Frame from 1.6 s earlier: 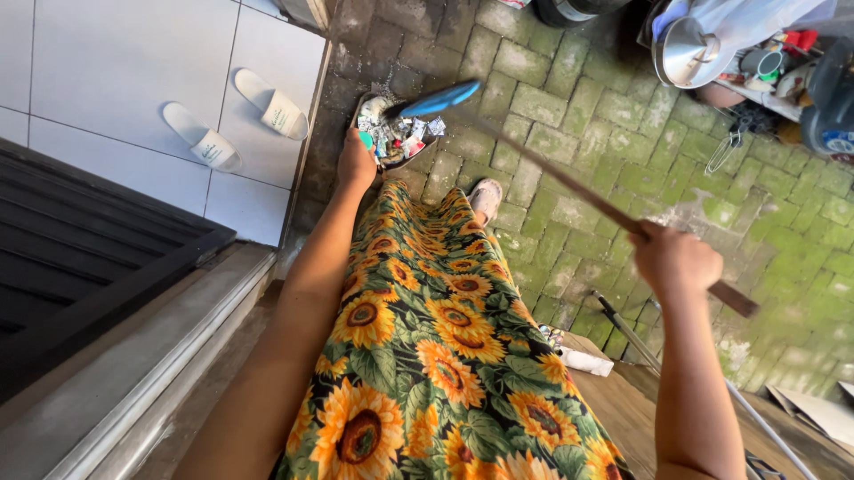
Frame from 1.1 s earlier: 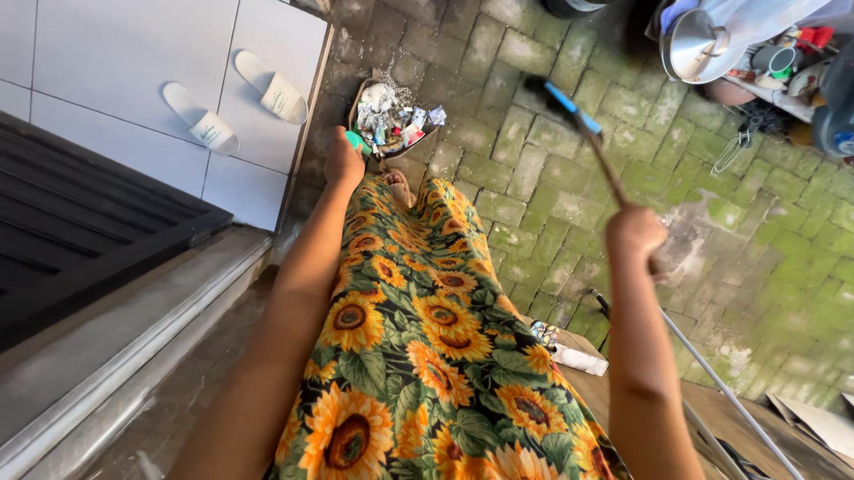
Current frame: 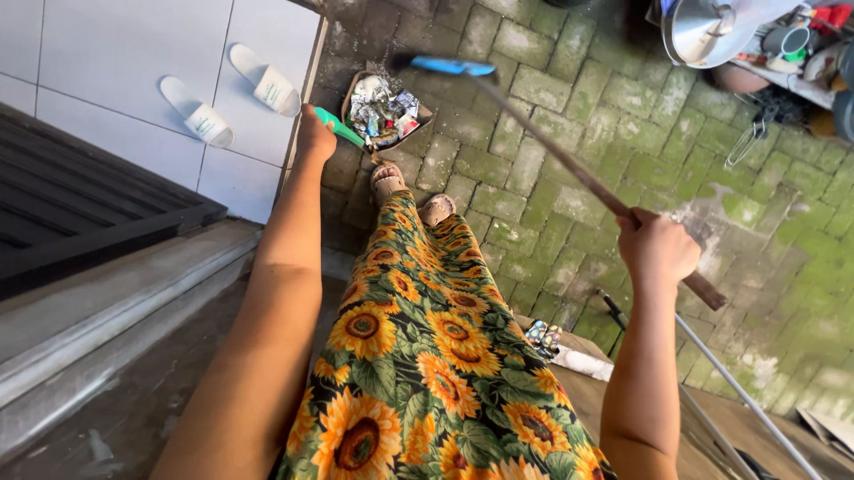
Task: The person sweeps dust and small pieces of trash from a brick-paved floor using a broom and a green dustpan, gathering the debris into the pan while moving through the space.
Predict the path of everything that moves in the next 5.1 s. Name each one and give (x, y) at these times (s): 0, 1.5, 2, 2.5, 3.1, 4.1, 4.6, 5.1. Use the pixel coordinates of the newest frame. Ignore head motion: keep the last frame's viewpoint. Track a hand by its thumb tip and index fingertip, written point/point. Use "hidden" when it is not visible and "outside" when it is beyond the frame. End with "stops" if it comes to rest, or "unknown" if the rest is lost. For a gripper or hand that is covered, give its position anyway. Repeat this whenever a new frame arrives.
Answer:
broom with blue head and wooden handle: (554, 149) (475, 105) (440, 154) (443, 154) (448, 150) (585, 140) (579, 99) (603, 100)
dustpan with long green handle: (378, 116) (361, 120) (363, 128) (369, 126) (374, 124) (379, 116) (385, 103) (389, 90)
left hand: (330, 123)/(312, 108) (326, 125)/(303, 110) (328, 125)/(304, 106) (332, 129)/(303, 109) (334, 136)/(309, 119) (335, 145)/(304, 125) (337, 144)/(307, 127) (343, 145)/(313, 131)
right hand: (618, 218)/(629, 218) (509, 168)/(519, 169) (491, 211)/(498, 198) (483, 204)/(485, 200) (485, 202)/(486, 198) (623, 212)/(632, 206) (584, 154)/(593, 153) (625, 146)/(632, 148)

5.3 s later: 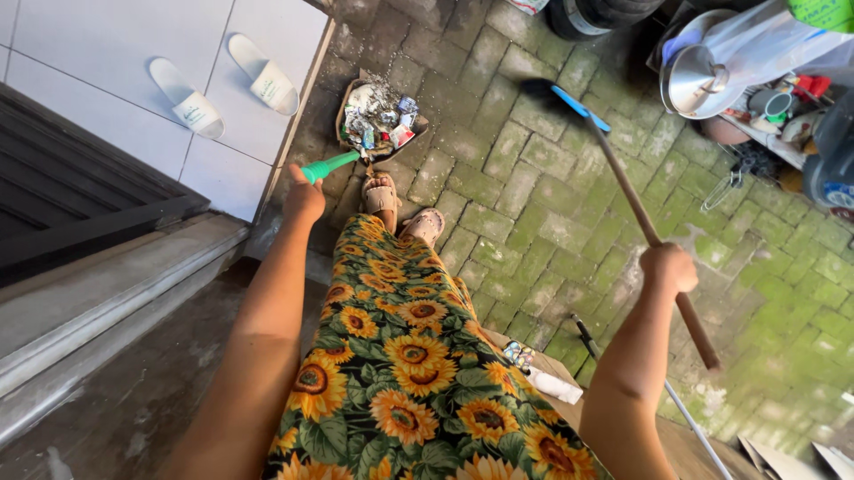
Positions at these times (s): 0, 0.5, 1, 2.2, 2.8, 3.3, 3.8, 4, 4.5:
broom with blue head and wooden handle: (627, 189) (539, 221) (486, 205) (464, 225) (497, 230) (497, 263) (500, 275) (499, 275) (465, 244)
dustpan with long green handle: (374, 125) (379, 136) (354, 145) (342, 150) (341, 154) (345, 156) stops
left hand: (319, 181)/(289, 164) (321, 177)/(290, 158) (315, 164)/(287, 142) (322, 145)/(295, 120) stops
right hand: (654, 248)/(659, 253) (554, 272)/(556, 273) (522, 259)/(529, 256) (509, 274)/(513, 253) (542, 304)/(550, 291) (528, 332)/(535, 320) (529, 341)/(531, 333) (534, 343)/(541, 333) (514, 328)/(522, 319)

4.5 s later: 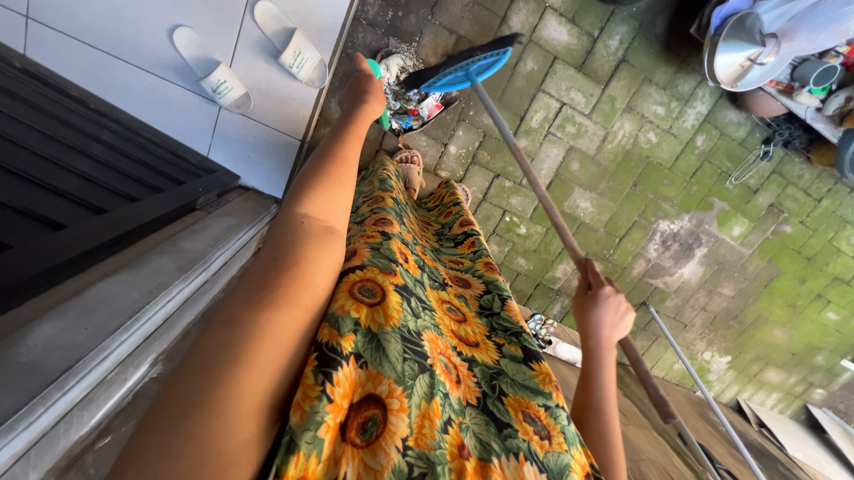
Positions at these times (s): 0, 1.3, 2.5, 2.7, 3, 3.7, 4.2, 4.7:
broom with blue head and wooden handle: (536, 187) (554, 204) (543, 110) (527, 104) (479, 149) (471, 124) (513, 39) (507, 99)
dustpan with long green handle: (406, 100) (392, 88) (356, 87) (358, 89) (359, 87) (361, 87) (357, 84) (365, 81)
left hand: (380, 80)/(351, 52) (366, 60)/(338, 33) (353, 95)/(341, 83) (356, 92)/(342, 78) (359, 83)/(345, 68) (358, 85)/(341, 70) (362, 86)/(342, 68) (368, 82)/(351, 69)
right hand: (586, 271)/(592, 263) (607, 310)/(621, 297) (572, 202)/(585, 188) (551, 173)/(553, 165) (521, 200)/(518, 187) (507, 163)/(514, 152) (549, 108)/(551, 98) (570, 137)/(566, 128)

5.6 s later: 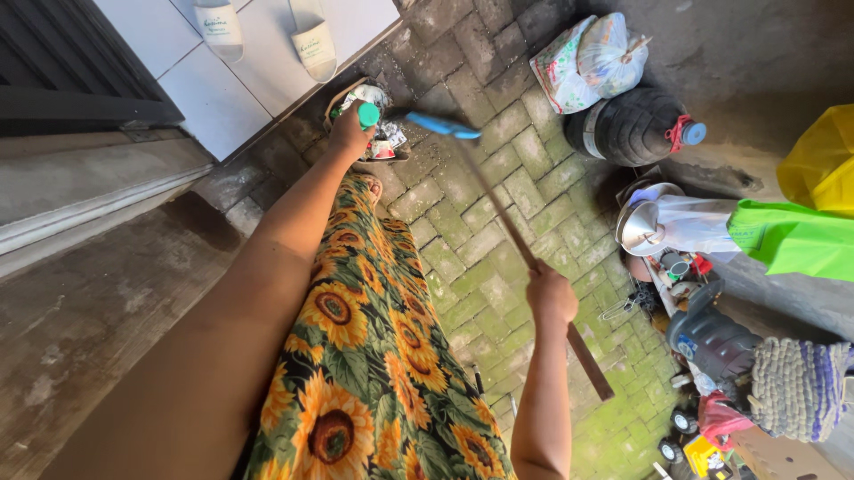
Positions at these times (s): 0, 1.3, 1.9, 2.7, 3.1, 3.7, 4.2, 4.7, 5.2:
broom with blue head and wooden handle: (502, 213) (540, 278) (458, 218) (454, 224) (502, 219) (488, 168) (480, 124) (512, 150) (508, 174)
left hand: (374, 122)/(365, 103) (366, 132)/(361, 113) (359, 128)/(355, 111) (358, 126)/(353, 108) (357, 125)/(352, 108) (355, 129)/(349, 109) stops
right hand: (533, 271)/(533, 260) (543, 330)/(543, 328) (478, 283)/(482, 271) (480, 287)/(481, 273) (528, 290)/(534, 277) (520, 227)/(516, 212) (504, 199)/(508, 183) (543, 225)/(543, 208) (534, 237)/(537, 234)

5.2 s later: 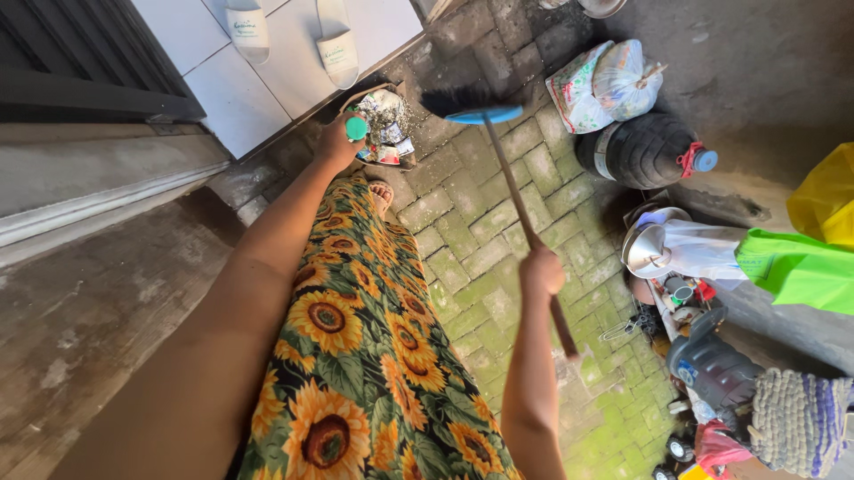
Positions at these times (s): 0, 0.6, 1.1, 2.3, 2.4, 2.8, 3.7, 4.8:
broom with blue head and wooden handle: (512, 189) (474, 154) (508, 166) (483, 202) (492, 208) (506, 204) (469, 234) (481, 229)
right hand: (534, 254)/(537, 250) (491, 235)/(498, 221) (519, 259)/(528, 247) (503, 265)/(505, 252) (513, 275)/(516, 262) (506, 259)/(511, 251) (485, 293)/(485, 284) (506, 302)/(507, 289)

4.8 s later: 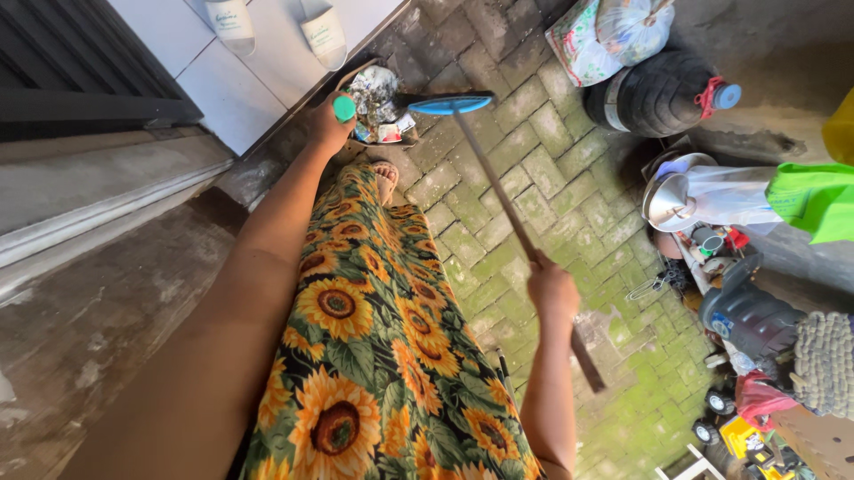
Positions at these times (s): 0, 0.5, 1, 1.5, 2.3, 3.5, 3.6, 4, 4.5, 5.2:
broom with blue head and wooden handle: (499, 192) (463, 191) (480, 211) (515, 182) (531, 202) (550, 169) (571, 166) (527, 143) (534, 161) (496, 198)
dustpan with long green handle: (370, 108) (366, 106) (366, 107) (366, 106) (368, 117) (393, 216) (383, 224) (351, 255) (329, 264) (321, 272)
left hand: (356, 117)/(348, 99) (357, 117)/(349, 100) (356, 115)/(347, 99) (352, 116)/(344, 100) (338, 133)/(330, 124) (357, 278)/(346, 277) (349, 287)/(339, 284) (323, 324)/(312, 322) (306, 334)/(294, 332) (293, 347)/(281, 344)
right hand: (535, 264)/(535, 251) (494, 246)/(496, 237) (529, 280)/(529, 265) (531, 248)/(535, 241) (565, 286)/(571, 276) (610, 205)/(616, 195) (634, 208)/(630, 195) (562, 179)/(557, 169) (579, 193)/(577, 176) (555, 239)/(551, 222)

